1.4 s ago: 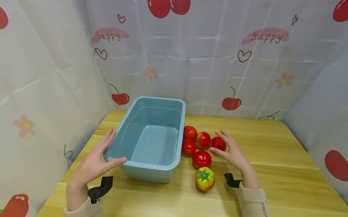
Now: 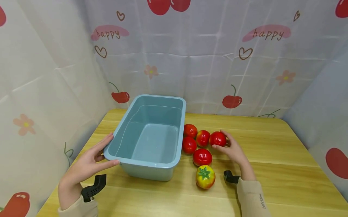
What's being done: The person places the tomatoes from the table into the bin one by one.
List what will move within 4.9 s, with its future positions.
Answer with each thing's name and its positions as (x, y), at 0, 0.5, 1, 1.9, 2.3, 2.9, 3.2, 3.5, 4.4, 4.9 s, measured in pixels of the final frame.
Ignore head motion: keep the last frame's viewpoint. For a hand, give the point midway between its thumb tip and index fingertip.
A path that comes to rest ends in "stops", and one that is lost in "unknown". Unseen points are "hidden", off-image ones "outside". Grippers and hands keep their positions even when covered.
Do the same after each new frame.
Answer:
red tomato: (217, 140) (216, 134) (208, 133) (177, 143) (170, 146) (160, 159) stops
right hand: (219, 138) (218, 132) (211, 132) (181, 142) (174, 145) (191, 136) (202, 133) (205, 135) (204, 150) (204, 154)

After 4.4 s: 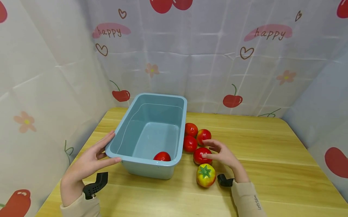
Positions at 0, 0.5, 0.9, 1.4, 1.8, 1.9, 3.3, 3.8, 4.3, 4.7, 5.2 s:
red and yellow tomato: (202, 156) (203, 157) (205, 153) (207, 145) (207, 143) (206, 141) (179, 140) (172, 144) (162, 134) stops
right hand: (204, 149) (204, 153) (207, 148) (208, 142) (209, 139) (208, 137) (186, 137) (178, 141) (179, 143) (183, 142) (191, 141)

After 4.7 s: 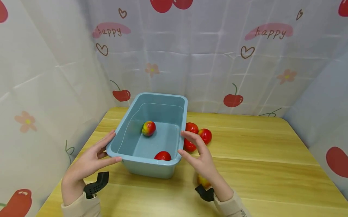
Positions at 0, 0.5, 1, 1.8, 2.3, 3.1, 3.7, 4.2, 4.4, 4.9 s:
red and yellow tomato: (203, 180) (203, 180) (203, 180) (203, 180) (206, 174) (205, 166) (200, 156) (189, 144) (184, 140) (168, 142)
right hand: (183, 142) (191, 141) (194, 150) (198, 169) (202, 171) (202, 162) (198, 150) (188, 138) (183, 133) (172, 133)

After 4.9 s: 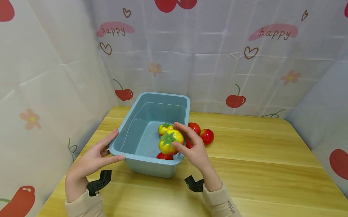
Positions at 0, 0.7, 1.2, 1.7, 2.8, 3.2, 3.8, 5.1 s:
red and yellow tomato: (171, 142) (149, 154) stops
red tomato with yellow patch: (207, 137) (207, 137) (207, 137) (207, 137) (208, 134) (210, 128) (210, 123) (184, 132)
right hand: (175, 133) (194, 128) (208, 125) (210, 128) (211, 132) (213, 126) (214, 121) (187, 130)

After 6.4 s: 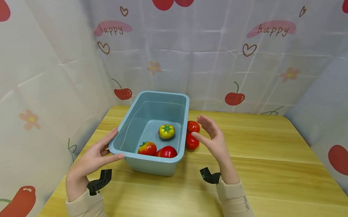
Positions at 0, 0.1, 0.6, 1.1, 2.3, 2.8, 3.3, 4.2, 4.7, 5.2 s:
red tomato: (192, 142) (192, 142) (192, 142) (192, 142) (192, 141) (194, 135) (196, 131) (196, 126) (186, 129) (175, 136)
right hand: (198, 125) (200, 123) (202, 126) (197, 133) (194, 138) (197, 133) (200, 128) (202, 124) (192, 128) (180, 134)

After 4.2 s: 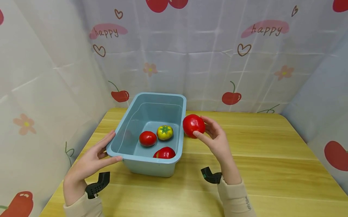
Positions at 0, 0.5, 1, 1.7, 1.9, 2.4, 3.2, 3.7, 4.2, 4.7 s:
red tomato: (194, 126) (183, 130) (172, 136) (145, 149) stops
right hand: (199, 124) (189, 128) (178, 135) (182, 132) (189, 127) (199, 122) (197, 124) (195, 126) stops

